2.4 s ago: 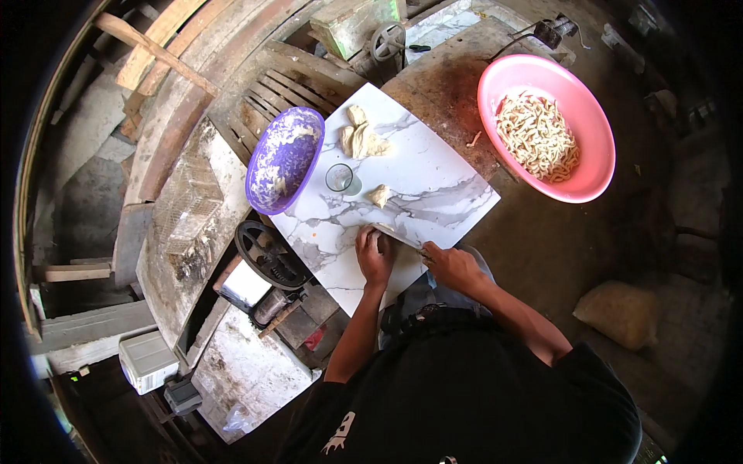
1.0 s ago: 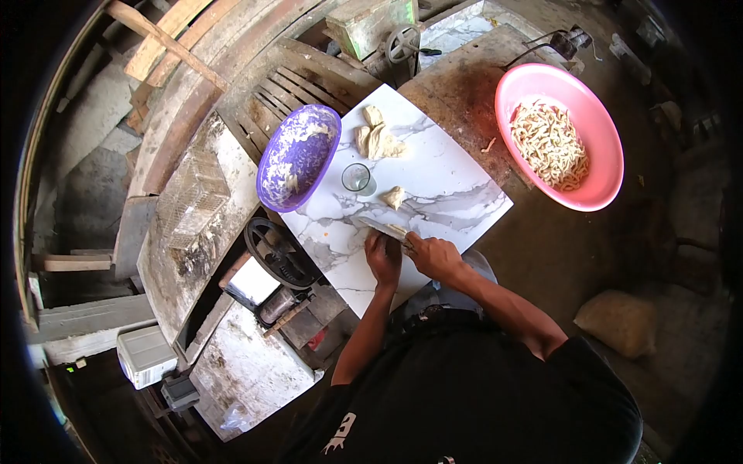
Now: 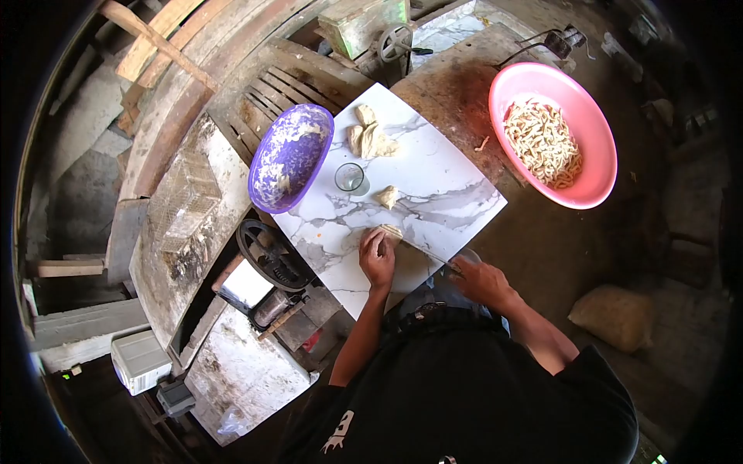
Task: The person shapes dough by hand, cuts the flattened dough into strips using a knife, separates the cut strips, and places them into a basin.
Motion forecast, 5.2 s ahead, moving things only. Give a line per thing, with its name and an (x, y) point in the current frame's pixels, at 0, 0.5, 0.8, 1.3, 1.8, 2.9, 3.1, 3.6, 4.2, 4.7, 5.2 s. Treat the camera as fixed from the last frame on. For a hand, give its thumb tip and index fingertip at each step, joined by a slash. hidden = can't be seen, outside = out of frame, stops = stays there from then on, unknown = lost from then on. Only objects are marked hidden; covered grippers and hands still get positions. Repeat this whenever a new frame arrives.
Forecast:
metal cleaver: (432, 256) (403, 246) (389, 239) (406, 246) (434, 261) (404, 248) (420, 255) (410, 254) (390, 242) (413, 255) (428, 265)
right hand: (454, 278)/(459, 266) (418, 266)/(425, 256) (406, 257)/(412, 247) (422, 264)/(426, 252) (453, 282)/(458, 269) (420, 266)/(427, 255) (440, 278)/(446, 267) (425, 275)/(432, 266) (403, 260)/(411, 250) (431, 276)/(437, 265) (444, 287)/(452, 277)

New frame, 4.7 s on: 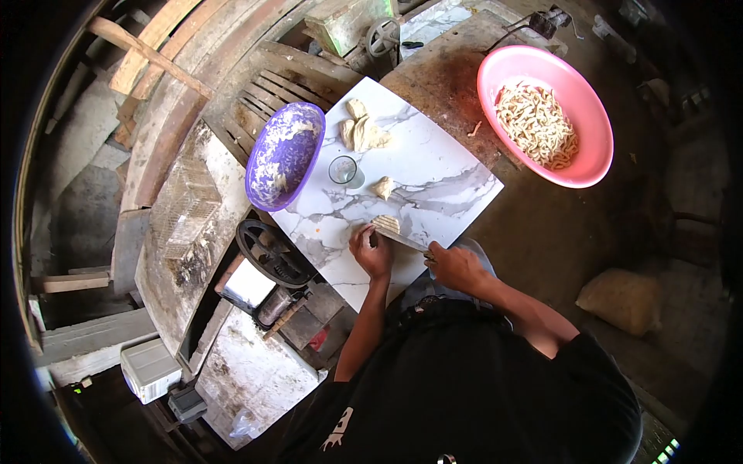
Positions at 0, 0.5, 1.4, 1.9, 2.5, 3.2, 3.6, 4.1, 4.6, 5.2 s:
metal cleaver: (411, 244) (426, 252) (400, 244) (428, 260) (385, 240) (420, 259) (405, 255) (383, 244) (401, 253) (393, 253)
left hand: (378, 230)/(373, 226) (376, 235)/(372, 229) (375, 236)/(370, 231) (374, 235)/(369, 232) (373, 236)/(366, 232) (369, 241)/(365, 236) stops
right hand: (430, 264)/(436, 253) (443, 274)/(452, 263) (417, 263)/(422, 250) (448, 283)/(455, 270) (402, 260)/(408, 246) (437, 281)/(443, 267) (423, 278)/(429, 266) (396, 261)/(402, 250) (415, 272)/(422, 261) (408, 270)/(416, 263)

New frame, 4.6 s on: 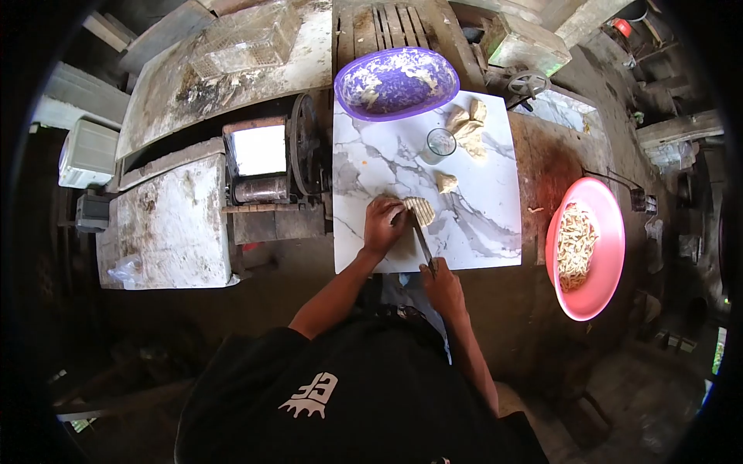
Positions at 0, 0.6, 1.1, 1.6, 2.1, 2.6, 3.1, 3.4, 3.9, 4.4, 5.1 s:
metal cleaver: (424, 245) (421, 239) (411, 224) (426, 260) (420, 245) (411, 228) (425, 263) (429, 269) (413, 235) (409, 227) (425, 268)
right hand: (423, 268)/(432, 265) (422, 263)/(430, 263) (409, 242)/(420, 240) (426, 286)/(437, 283) (419, 267)/(429, 263) (410, 249)/(422, 247) (423, 284)/(433, 284) (427, 295)/(437, 293) (412, 253)/(421, 254) (406, 249)/(417, 247) (423, 294)/(434, 292)

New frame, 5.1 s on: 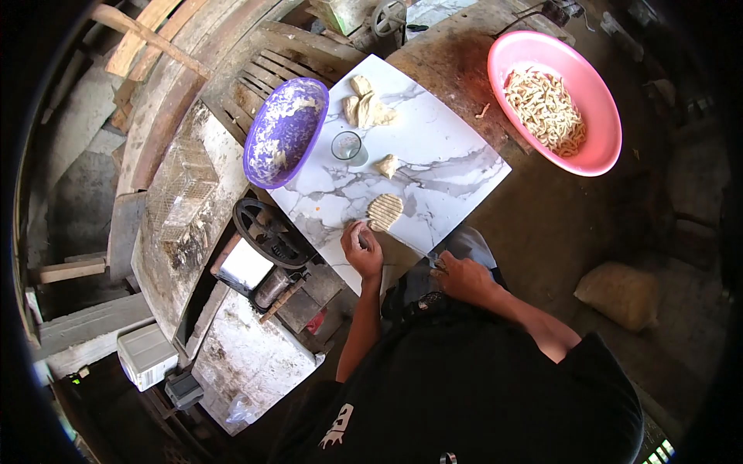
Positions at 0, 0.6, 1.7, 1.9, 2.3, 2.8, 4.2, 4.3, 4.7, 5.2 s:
metal cleaver: (419, 253) (398, 244) (448, 220) (447, 191) (443, 175) stops
left hand: (368, 229)/(363, 224) (372, 230)/(366, 227) (368, 231)/(364, 227) (367, 231)/(362, 228) (358, 235)/(362, 233) (435, 180)/(443, 175) (364, 229)/(359, 234) (356, 235)/(356, 237) (368, 230)/(378, 224) (488, 161)/(489, 154)
right hand: (435, 275)/(446, 264) (411, 264)/(422, 255) (464, 233)/(475, 236) (466, 202)/(478, 206) (464, 176)/(470, 163) (462, 176)/(458, 161) (560, 105)/(557, 108) (558, 100)/(555, 105) (557, 94)/(552, 95) (550, 111)/(542, 104)

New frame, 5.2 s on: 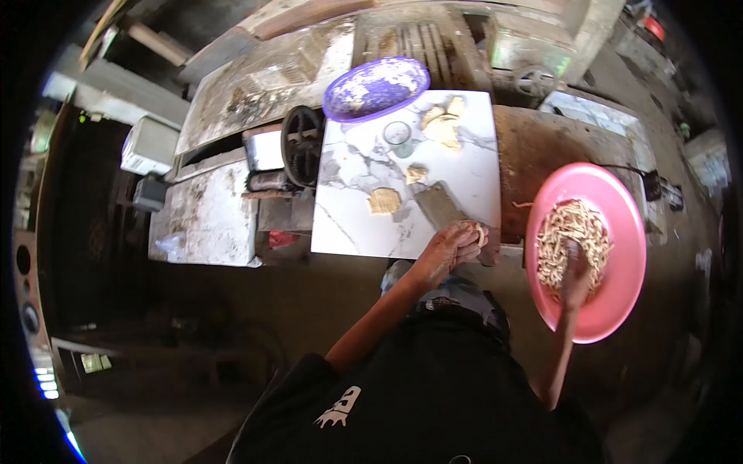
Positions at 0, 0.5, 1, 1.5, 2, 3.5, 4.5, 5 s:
left hand: (470, 228)/(479, 226) (477, 239)/(483, 238) (356, 203)/(352, 194) (363, 197)/(362, 194) (361, 193)/(361, 195) (445, 222)/(449, 224) (533, 268)/(533, 255) (520, 252)/(519, 247)
right hand: (568, 250)/(569, 241) (530, 262)/(533, 248) (595, 272)/(594, 266) (539, 232)/(537, 224) (397, 198)/(392, 189) (544, 254)/(547, 238) (535, 289)/(540, 275) (566, 292)/(567, 281)

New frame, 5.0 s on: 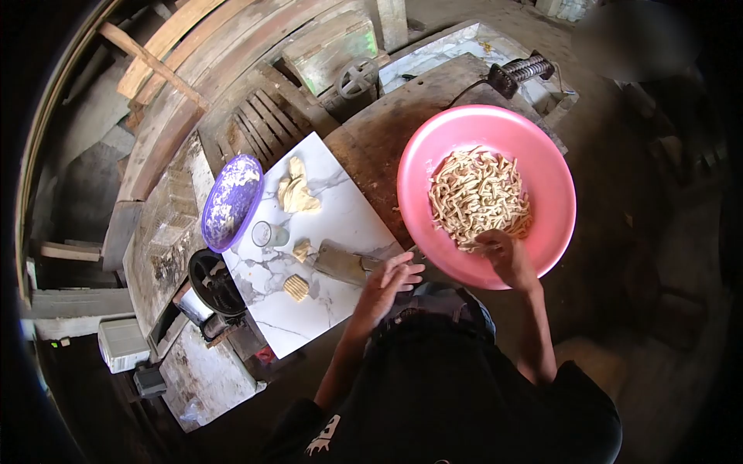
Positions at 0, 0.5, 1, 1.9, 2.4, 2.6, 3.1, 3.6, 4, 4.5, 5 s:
flattened dough cut into strips: (296, 288) (296, 288) (297, 287) (298, 284) (300, 282) (297, 286) (303, 286) (344, 286) (469, 235) (486, 227) (480, 225)
left hand: (403, 265)/(408, 254) (285, 289)/(284, 282) (281, 290)/(283, 289) (285, 286)/(284, 282) (280, 287)/(282, 286) (279, 285)/(281, 286) (286, 293)/(280, 292) (281, 304)/(280, 301) (276, 311)/(277, 310) (293, 317)/(295, 317) (296, 325)/(298, 326)
right hand: (486, 252)/(480, 242) (401, 243)/(400, 238) (297, 286)/(293, 276) (297, 284)/(296, 276) (304, 278)/(301, 277) (295, 281)/(298, 280) (309, 278)/(307, 275) (342, 294)/(339, 287) (460, 242)/(458, 233) (480, 231)/(478, 224) (473, 228)/(474, 223)

